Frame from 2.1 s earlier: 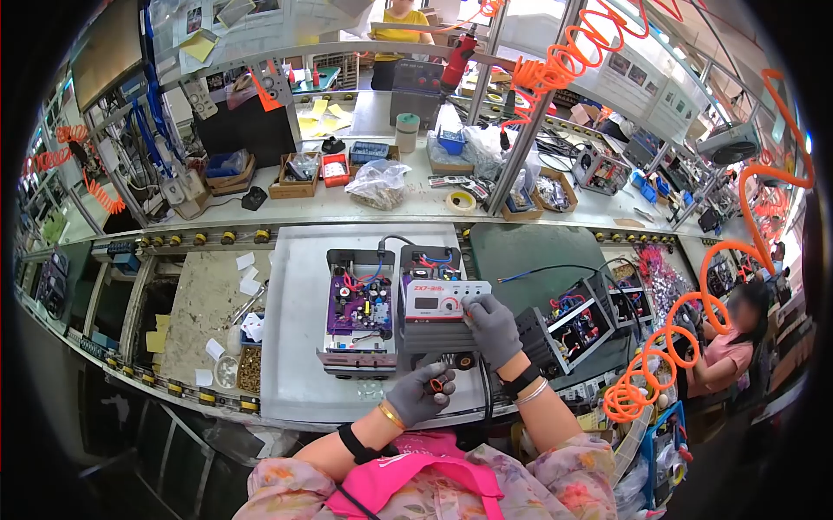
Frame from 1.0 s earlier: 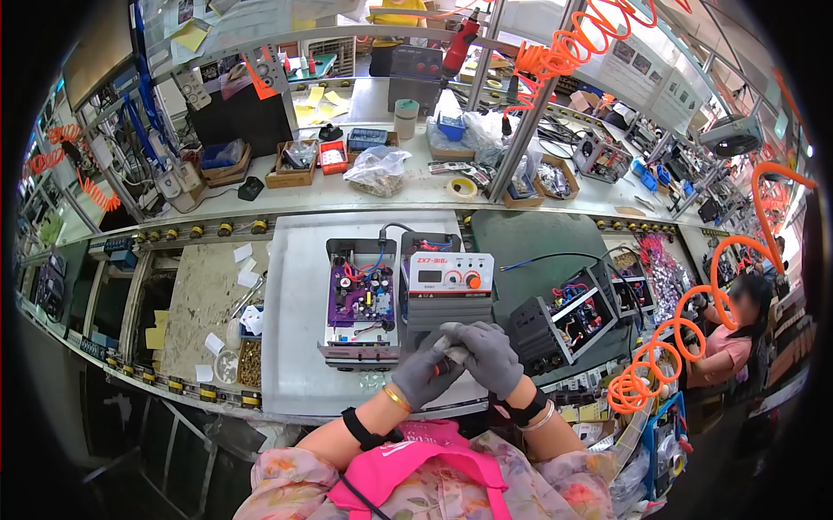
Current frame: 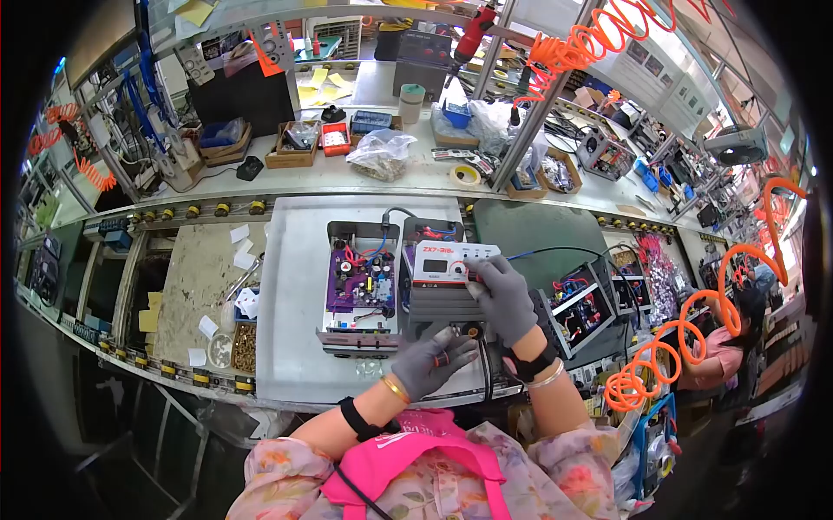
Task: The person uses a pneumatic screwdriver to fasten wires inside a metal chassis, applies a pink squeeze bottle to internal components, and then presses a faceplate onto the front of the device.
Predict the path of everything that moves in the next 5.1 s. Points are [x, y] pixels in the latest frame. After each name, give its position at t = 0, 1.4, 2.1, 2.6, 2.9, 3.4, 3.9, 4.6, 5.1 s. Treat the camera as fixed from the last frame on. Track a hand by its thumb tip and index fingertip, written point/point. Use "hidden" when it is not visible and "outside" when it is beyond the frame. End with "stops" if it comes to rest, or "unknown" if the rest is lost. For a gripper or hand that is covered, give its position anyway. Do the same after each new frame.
open welding machine chassis with faceplate: [444, 286] [432, 296] [439, 319] [411, 319] stops
orange control knob: [469, 270] [456, 316] hidden hidden hidden hidden hidden hidden hidden
orange control knob: hidden hidden hidden [371, 416] [406, 392] [436, 392] [365, 300] [326, 286] [314, 295]
left hand: [446, 330]/[457, 328] [445, 362]/[452, 360] [389, 390]/[404, 396] [379, 369]/[409, 384] [366, 358]/[375, 358] [367, 359]/[372, 354] [364, 348]/[372, 345] [348, 334]/[367, 337] [325, 324]/[367, 324]
right hand: [474, 284]/[470, 265] [458, 322]/[463, 279] [455, 385]/[450, 365] [389, 415]/[382, 396] [424, 382]/[420, 373] [437, 390]/[438, 377] [396, 300]/[394, 283] [375, 292]/[371, 279] [363, 367]/[348, 348]

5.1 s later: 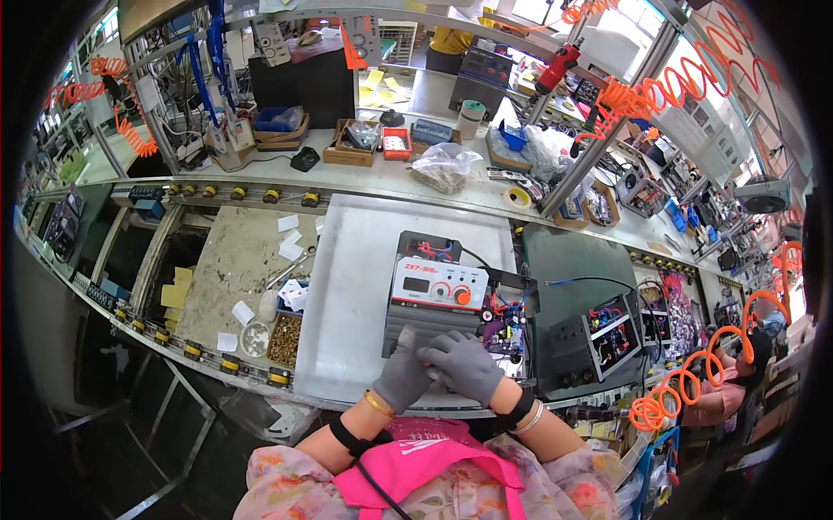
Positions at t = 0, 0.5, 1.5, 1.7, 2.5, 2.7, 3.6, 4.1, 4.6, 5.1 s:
open welding machine chassis with faceplate: [505, 330] [505, 330] [505, 330] [505, 330] [505, 330] [505, 330] [505, 330] [505, 330] [496, 330] [481, 323]
open welding machine chassis with faceplate: [433, 299] [430, 298] [420, 299] [422, 299] [424, 300] [421, 302] [426, 308] [425, 310] [420, 317] [401, 294]
orange control knob: hidden [458, 320] [436, 303] [437, 303] hidden hidden [439, 318] stops
left hand: [406, 328]/[445, 332] [414, 325]/[446, 335] [416, 331]/[446, 340] [416, 332]/[446, 341] [426, 337]/[450, 342] [432, 342]/[450, 345] [430, 351]/[444, 352] [427, 354]/[440, 355] [368, 365]/[401, 373] [339, 308]/[369, 322]
right hand: [435, 373]/[423, 353] [459, 327]/[454, 309] [437, 309]/[437, 293] [437, 308]/[438, 294] [435, 302]/[435, 290] [440, 306]/[436, 294] [447, 318]/[459, 279] [460, 324]/[456, 288] [531, 391]/[532, 376] [483, 404]/[481, 396]

